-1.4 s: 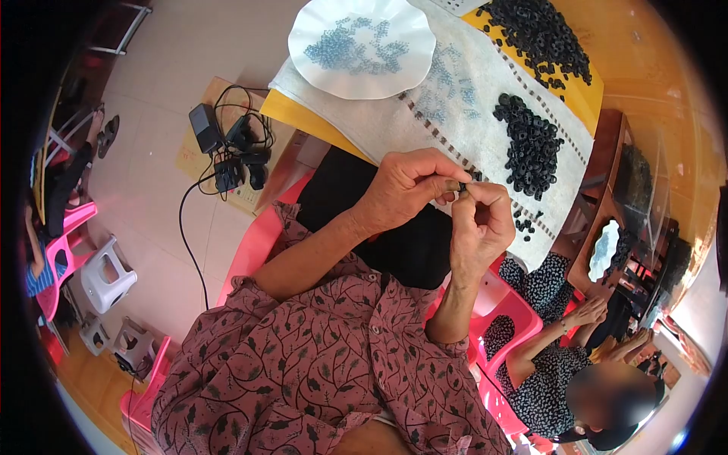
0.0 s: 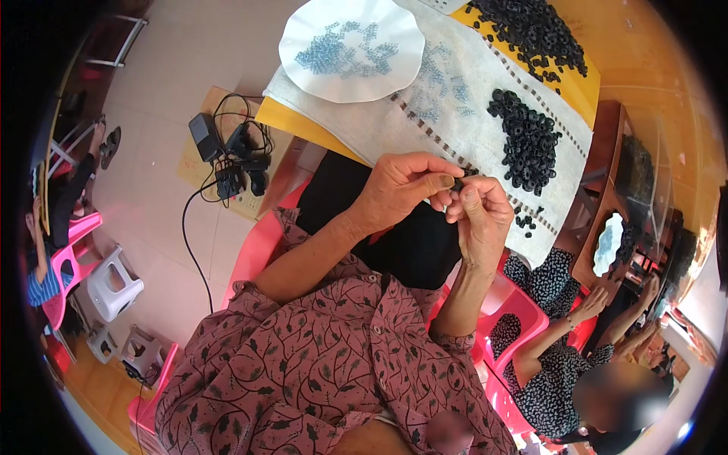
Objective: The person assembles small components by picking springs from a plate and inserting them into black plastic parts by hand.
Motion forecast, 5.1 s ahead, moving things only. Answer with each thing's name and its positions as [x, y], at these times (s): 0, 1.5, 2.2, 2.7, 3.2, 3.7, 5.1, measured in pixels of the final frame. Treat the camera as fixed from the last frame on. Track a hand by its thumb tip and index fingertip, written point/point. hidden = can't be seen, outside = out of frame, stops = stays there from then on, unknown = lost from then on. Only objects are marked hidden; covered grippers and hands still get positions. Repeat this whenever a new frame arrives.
black plastic ring part: [458, 183] [450, 170] [452, 171] hidden hidden hidden hidden
black plastic ring part: hidden hidden hidden hidden [482, 157] hidden [458, 155]
left hand: [449, 182]/[459, 176] [440, 168]/[444, 164] [443, 169]/[447, 166] [444, 171]/[449, 167] [442, 166]/[450, 161] [431, 155]/[439, 142] [451, 148]/[460, 140]
right hand: [469, 190]/[466, 186] [516, 165]/[520, 160] [522, 176]/[535, 172] [516, 164]/[524, 164] [482, 168]/[489, 159] [477, 147]/[478, 136] [492, 154]/[494, 154]

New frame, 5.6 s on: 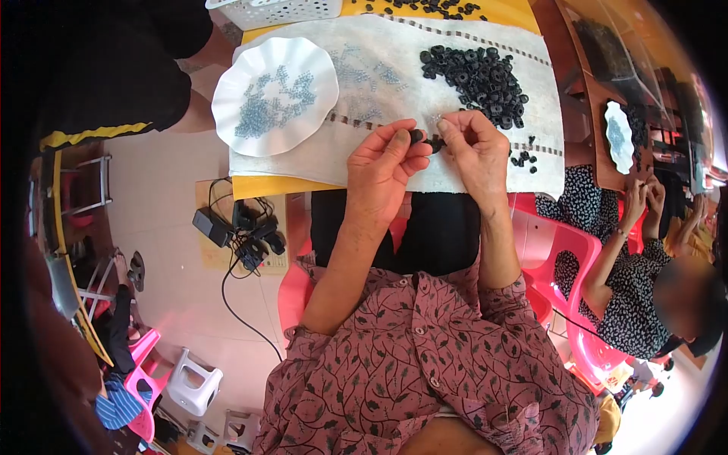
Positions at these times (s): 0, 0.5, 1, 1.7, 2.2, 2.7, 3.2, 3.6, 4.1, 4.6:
black plastic ring part: [415, 136] [439, 143] [437, 157] [433, 143] [430, 133] [430, 146] [430, 148] stops
small metal spring: [438, 118] [440, 132] [439, 141] [449, 135] [450, 136] [441, 143] [437, 143] [437, 144] hidden hidden
left hand: [401, 134]/[410, 123] [431, 142]/[437, 132] [431, 149]/[437, 147] [412, 118]/[408, 114] [417, 134]/[423, 124] [417, 150]/[421, 133] [416, 144]/[423, 139] [418, 145]/[426, 144] [423, 143]/[427, 149] [426, 145]/[431, 142]
right hand: [444, 125]/[445, 123] [450, 134]/[447, 130] [449, 143]/[447, 136] [453, 140]/[455, 138] [459, 143]/[460, 137] [448, 156]/[450, 148] [444, 156]/[447, 148] [442, 156]/[447, 148] [438, 161]/[436, 148] [447, 154]/[446, 143]

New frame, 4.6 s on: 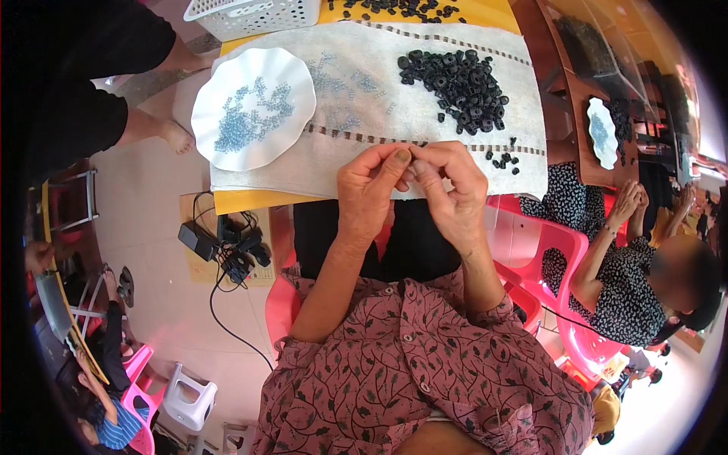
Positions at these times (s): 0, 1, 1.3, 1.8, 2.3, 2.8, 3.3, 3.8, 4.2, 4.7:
black plastic ring part: [411, 160] [399, 147] [401, 147] [405, 150] [410, 153] [412, 158] [412, 167] [417, 177] [403, 154] hidden
small black plastic cap: [441, 117] [427, 139] [415, 149] [413, 151] [415, 153] [414, 159] hidden hidden hidden hidden
left hand: [404, 153]/[410, 149] [387, 148]/[396, 135] [390, 150]/[397, 138] [395, 151]/[402, 139] [401, 156]/[406, 144] [403, 162]/[408, 150] [401, 167]/[407, 156] [412, 176]/[413, 169] [395, 160]/[397, 153] [390, 155]/[392, 147]
right hand: [426, 161]/[424, 149] [437, 143]/[435, 134] [424, 156]/[423, 146] [421, 156]/[422, 149] [421, 162]/[424, 155] [420, 169]/[424, 163] [423, 172]/[419, 168] [425, 180]/[427, 179] [419, 156]/[415, 154] [402, 113]/[396, 105]

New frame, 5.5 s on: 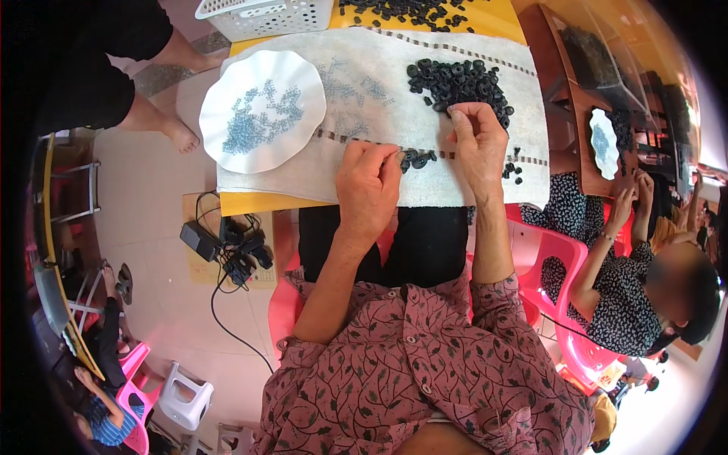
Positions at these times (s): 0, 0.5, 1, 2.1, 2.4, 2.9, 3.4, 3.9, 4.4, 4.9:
black plastic ring part: hidden hidden [442, 112] [412, 147] [412, 150] [414, 156] [423, 169] [409, 156] [394, 149] [395, 148]
small metal spring: [449, 109] [456, 118] [456, 128] [425, 154] [420, 156] [420, 160] hidden hidden hidden hidden
small black plastic cap: hidden hidden hidden [427, 105] [427, 105] [427, 105] [427, 105] [427, 105] [419, 105] [412, 149]
left hand: [392, 157]/[394, 147] [430, 114]/[429, 105] [437, 117]/[435, 110] [401, 145]/[405, 137] [401, 147]/[406, 141] [407, 155]/[409, 143] [412, 167]/[417, 158] [397, 154]/[404, 146] [380, 148]/[389, 138] [380, 149]/[390, 137]
right hand: [458, 115]/[454, 114] [463, 121]/[461, 121] [462, 134]/[461, 133] [429, 165]/[432, 159] [427, 165]/[431, 159] [425, 168]/[429, 164] [425, 176]/[434, 173] [439, 115]/[440, 112] [425, 107]/[432, 107] [421, 153]/[423, 147]

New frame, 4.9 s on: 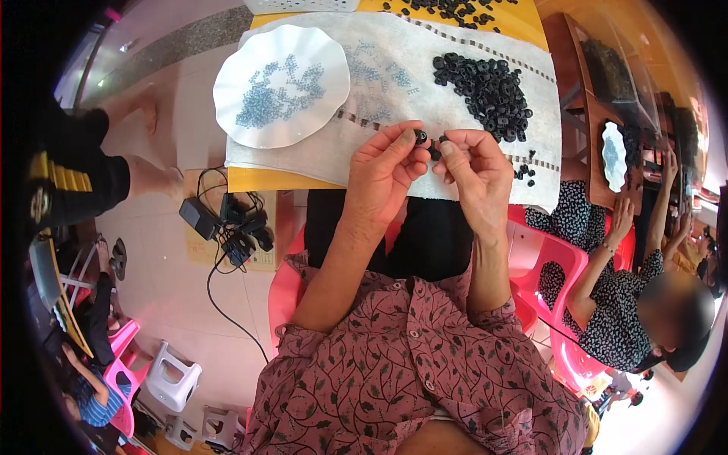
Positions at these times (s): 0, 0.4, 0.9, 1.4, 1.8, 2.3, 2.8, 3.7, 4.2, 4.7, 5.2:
black plastic ring part: [420, 136] [432, 147] [424, 142] [426, 144] [429, 146] [434, 148] [435, 153] [444, 163] [389, 132] hidden hidden
left hand: [405, 136]/[415, 125] [416, 143]/[426, 131] [410, 140]/[421, 130] [414, 142]/[422, 131] [416, 144]/[423, 132] [424, 147]/[430, 136] [425, 152]/[434, 143] [436, 161]/[443, 151] [381, 133]/[383, 122] [429, 146]/[438, 136] [445, 157]/[454, 143]
right hand: [447, 145]/[448, 139] [445, 149]/[446, 143] [446, 154]/[445, 143] [443, 157]/[442, 146] [442, 157]/[442, 148] [443, 158]/[444, 151] [445, 160]/[441, 155] [448, 166]/[449, 165] [474, 152]/[472, 144] [459, 163]/[453, 139] [469, 157]/[469, 148]

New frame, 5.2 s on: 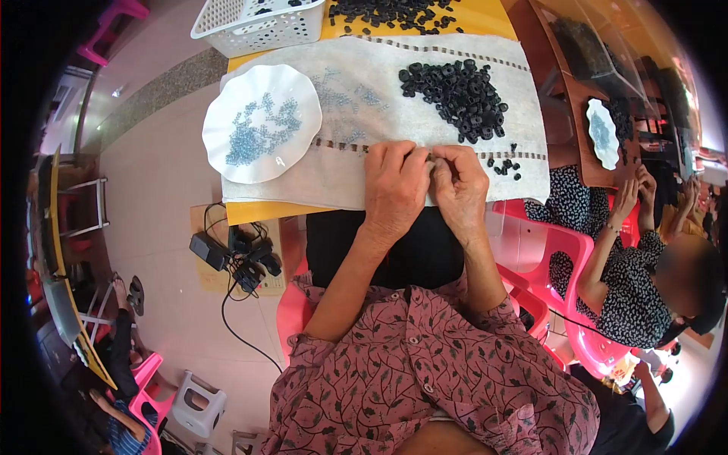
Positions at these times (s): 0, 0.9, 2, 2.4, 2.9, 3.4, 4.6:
black plastic ring part: hidden hidden hidden [461, 119] [430, 119] [410, 140] [378, 135]
small black plastic cap: hidden [468, 132] [455, 128] [467, 132] [454, 141] [436, 144] hidden
left hand: [419, 166]/[424, 151] [425, 164]/[425, 149] [431, 125]/[438, 116] [451, 113]/[458, 106] [426, 122]/[431, 109] [398, 137]/[402, 129] [367, 136]/[374, 130]
right hand: [443, 162]/[441, 153] [479, 141]/[477, 132] [459, 135]/[466, 134] [474, 142]/[475, 132] [457, 146]/[458, 138] [437, 148]/[439, 140] [413, 132]/[412, 126]

